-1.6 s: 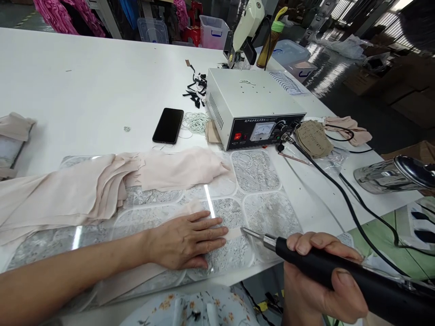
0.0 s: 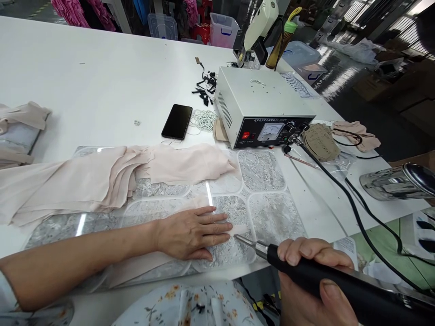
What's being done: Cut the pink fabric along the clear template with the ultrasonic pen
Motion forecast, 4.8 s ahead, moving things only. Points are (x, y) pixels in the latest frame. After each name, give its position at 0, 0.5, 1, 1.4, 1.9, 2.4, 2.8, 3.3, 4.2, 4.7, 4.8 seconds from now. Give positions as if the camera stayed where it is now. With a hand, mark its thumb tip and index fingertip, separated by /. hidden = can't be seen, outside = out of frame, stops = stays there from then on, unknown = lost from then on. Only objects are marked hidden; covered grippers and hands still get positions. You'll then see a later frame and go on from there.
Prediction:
black ultrasonic cutting pen: (340, 285) (351, 290) (358, 296) (362, 283) (369, 270) (363, 267) (366, 280) (365, 270) (358, 263) (354, 259) (354, 258)
single pale pink fabric piece: (162, 259) (162, 257) (160, 259) (168, 245) (173, 237) stops
left hand: (212, 261)/(230, 240) (212, 264)/(231, 240) (204, 237)/(216, 228) (213, 232)/(228, 227) (215, 229)/(235, 227) (215, 231)/(237, 225) (215, 230)/(236, 221) (220, 233)/(229, 243) (214, 233)/(217, 232) (215, 234)/(236, 240) (215, 234)/(236, 240)
right hand: (328, 279)/(322, 264) (339, 285)/(334, 266) (324, 273)/(327, 261) (325, 256)/(328, 245) (329, 247)/(333, 237) (330, 247)/(331, 234) (335, 257)/(335, 241) (331, 250)/(332, 235) (332, 248)/(332, 233) stops

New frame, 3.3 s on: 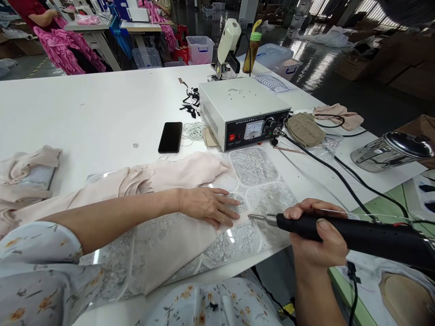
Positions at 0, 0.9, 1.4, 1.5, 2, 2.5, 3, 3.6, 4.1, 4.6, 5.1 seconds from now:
black ultrasonic cutting pen: (345, 234) (342, 229) (339, 227) (339, 227) (342, 238) (328, 241) (324, 238) (320, 239) (313, 241) (308, 241) (301, 244)
left hand: (223, 229)/(233, 237) (219, 231)/(222, 230) (219, 231)/(239, 234) (219, 231)/(239, 234) (219, 232)/(240, 232) (219, 232)/(236, 232) (222, 236)/(229, 230) (220, 235)/(228, 232) (219, 236)/(226, 229) (218, 234)/(226, 232) (218, 233)/(229, 232)
right hand: (317, 223)/(315, 209) (319, 222)/(316, 208) (321, 221)/(315, 205) (322, 222)/(316, 206) (333, 234)/(324, 215) (315, 241)/(307, 224) (310, 239)/(302, 220) (304, 237)/(298, 223) (301, 240)/(294, 227) (293, 241)/(289, 229) (284, 242)/(280, 231)

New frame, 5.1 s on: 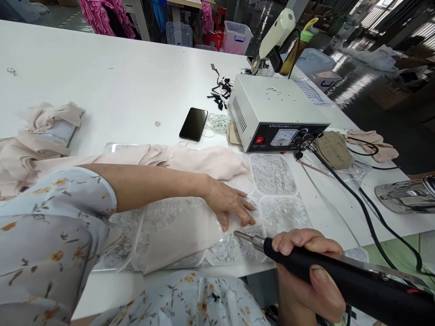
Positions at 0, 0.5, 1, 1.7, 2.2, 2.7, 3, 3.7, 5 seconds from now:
black ultrasonic cutting pen: (335, 273) (338, 275) (329, 275) (403, 316) (382, 306) (374, 306) (363, 277) (338, 253) (329, 250)
single pale pink fabric piece: (189, 230) (189, 230) (189, 231) (193, 227) (208, 244) (209, 236) (215, 244) stops
left hand: (226, 231)/(238, 233) (225, 231)/(239, 232) (226, 232)/(237, 233) (229, 251)/(237, 231) (210, 250)/(226, 234) (206, 231)/(223, 231) (215, 246)/(232, 232) (214, 237)/(225, 230) (218, 230)/(217, 232)
right hand: (314, 264)/(310, 251) (319, 270)/(314, 256) (306, 263)/(304, 254) (382, 305)/(378, 283) (355, 288)/(354, 269) (350, 293)/(332, 273) (340, 261)/(335, 245) (316, 241)/(315, 226) (310, 238)/(305, 225)

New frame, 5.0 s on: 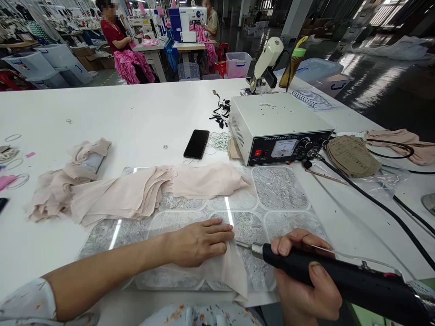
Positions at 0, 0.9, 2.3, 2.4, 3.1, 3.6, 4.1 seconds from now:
black ultrasonic cutting pen: (334, 276) (331, 276) (329, 264) (329, 263) (326, 262) (331, 262) (354, 281)
left hand: (219, 249)/(219, 251) (220, 251)/(222, 250) (217, 248)/(221, 249) (217, 248)/(222, 249) (217, 247)/(222, 249) (216, 244)/(226, 247) (218, 247)/(239, 238)
right hand: (312, 261)/(306, 245) (312, 262)/(303, 245) (315, 254)/(310, 237) (313, 254)/(310, 238) (304, 251)/(304, 239) (307, 249)/(307, 239) (327, 266)/(320, 251)

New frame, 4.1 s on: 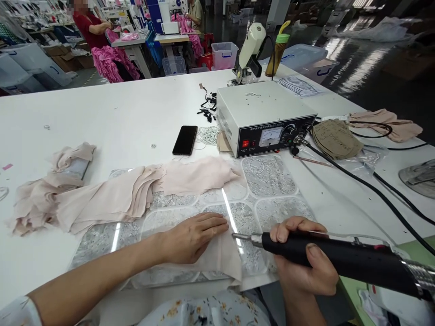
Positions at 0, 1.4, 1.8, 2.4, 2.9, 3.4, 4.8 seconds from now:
black ultrasonic cutting pen: (332, 255) (337, 262) (340, 267) (343, 275) (343, 279) (347, 285) (318, 252)
left hand: (211, 239)/(231, 229) (212, 240)/(232, 233) (211, 239)/(232, 231) (211, 239)/(233, 227) (211, 242)/(233, 233) (215, 243)/(234, 238) (217, 244)/(234, 241)
right hand: (309, 245)/(302, 232) (315, 251)/(304, 237) (315, 256)/(303, 242) (318, 266)/(306, 250) (319, 268)/(308, 254) (329, 278)/(313, 258) (294, 239)/(293, 232)

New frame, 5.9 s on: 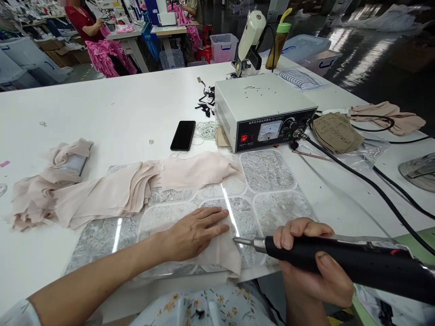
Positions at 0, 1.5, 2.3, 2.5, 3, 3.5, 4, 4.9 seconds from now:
black ultrasonic cutting pen: (336, 258) (341, 262) (330, 252) (333, 253) (343, 262) (339, 262) (339, 263) (348, 269)
left hand: (211, 234)/(228, 229) (209, 232)/(228, 230) (211, 236)/(228, 232) (213, 236)/(228, 233) (212, 235)/(229, 233) (211, 235)/(230, 232) (212, 236)/(230, 234) (209, 247)/(225, 231)
right hand: (322, 252)/(309, 242) (317, 251)/(308, 236) (306, 239)/(301, 230) (307, 239)/(302, 230) (318, 248)/(310, 239) (314, 249)/(306, 238) (309, 250)/(305, 242) (322, 259)/(313, 247)

